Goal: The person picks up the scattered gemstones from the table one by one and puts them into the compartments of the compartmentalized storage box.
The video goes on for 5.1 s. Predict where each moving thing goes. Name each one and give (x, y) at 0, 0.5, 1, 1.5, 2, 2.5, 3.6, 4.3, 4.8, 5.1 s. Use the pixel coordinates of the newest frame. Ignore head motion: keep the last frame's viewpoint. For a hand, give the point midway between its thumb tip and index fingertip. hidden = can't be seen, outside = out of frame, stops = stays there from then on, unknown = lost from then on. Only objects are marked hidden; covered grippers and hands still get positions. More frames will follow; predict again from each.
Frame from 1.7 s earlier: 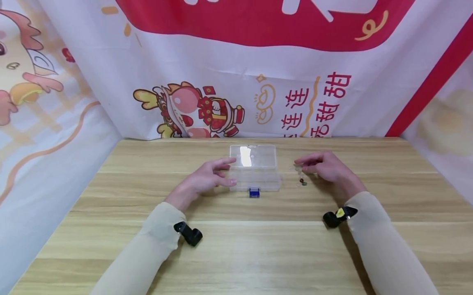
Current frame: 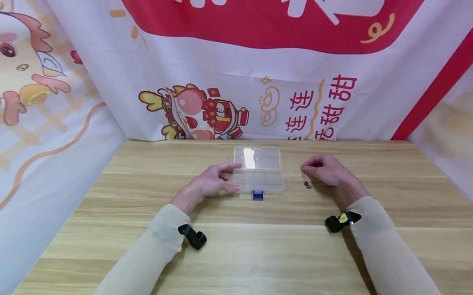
small pale gemstone: (302, 170) (303, 164) (292, 165) (281, 170) (279, 174) (278, 174) (279, 175) hidden hidden hidden
right hand: (299, 168) (298, 163) (289, 164) (279, 170) (277, 173) (276, 174) (277, 174) (279, 169) (291, 163) (291, 166)

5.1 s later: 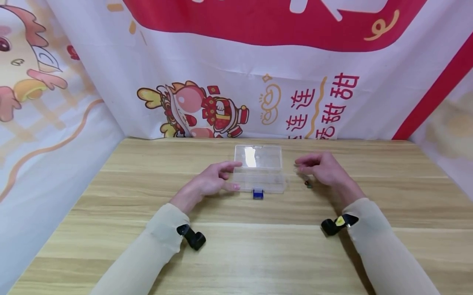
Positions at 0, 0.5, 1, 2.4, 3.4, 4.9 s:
small translucent gemstone: (298, 172) (298, 172) (295, 171) (295, 173) (292, 171) (270, 167)
right hand: (292, 165) (290, 168) (290, 169) (291, 173) (290, 168) (267, 167)

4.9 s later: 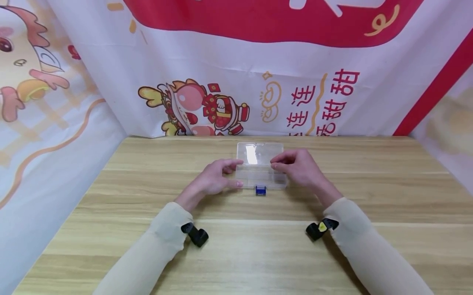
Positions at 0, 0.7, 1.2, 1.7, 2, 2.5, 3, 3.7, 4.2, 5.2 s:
right hand: (268, 164) (267, 167) (267, 169) (266, 170) (267, 170) (267, 170) (267, 170) (269, 166) (284, 158) (300, 169)

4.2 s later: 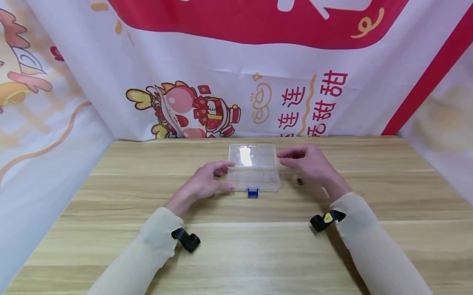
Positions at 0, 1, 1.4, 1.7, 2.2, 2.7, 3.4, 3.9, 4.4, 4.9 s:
small light-colored gemstone: hidden (296, 172) (296, 172) (294, 172) (294, 172) (293, 171) (291, 166) (288, 163) (286, 161) (282, 160)
right hand: (276, 159) (292, 170) (290, 171) (290, 171) (289, 169) (289, 169) (287, 165) (284, 162) (282, 160) (279, 160)

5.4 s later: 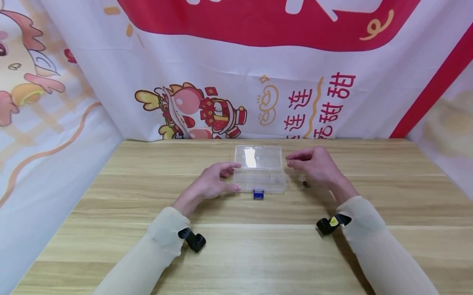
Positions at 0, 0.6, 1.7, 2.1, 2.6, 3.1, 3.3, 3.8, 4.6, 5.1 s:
small light-colored gemstone: (287, 161) (277, 161) (260, 168) (259, 170) (257, 172) stops
right hand: (284, 161) (274, 162) (257, 167) (256, 169) (255, 172) stops

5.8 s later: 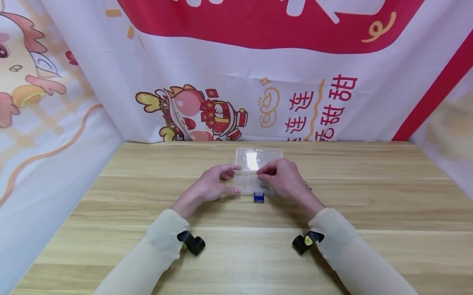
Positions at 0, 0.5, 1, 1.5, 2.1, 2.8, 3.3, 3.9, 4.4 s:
right hand: (255, 176) (256, 173) (283, 163) (299, 170) (299, 181) (298, 181) (298, 181) (297, 179) (298, 173)

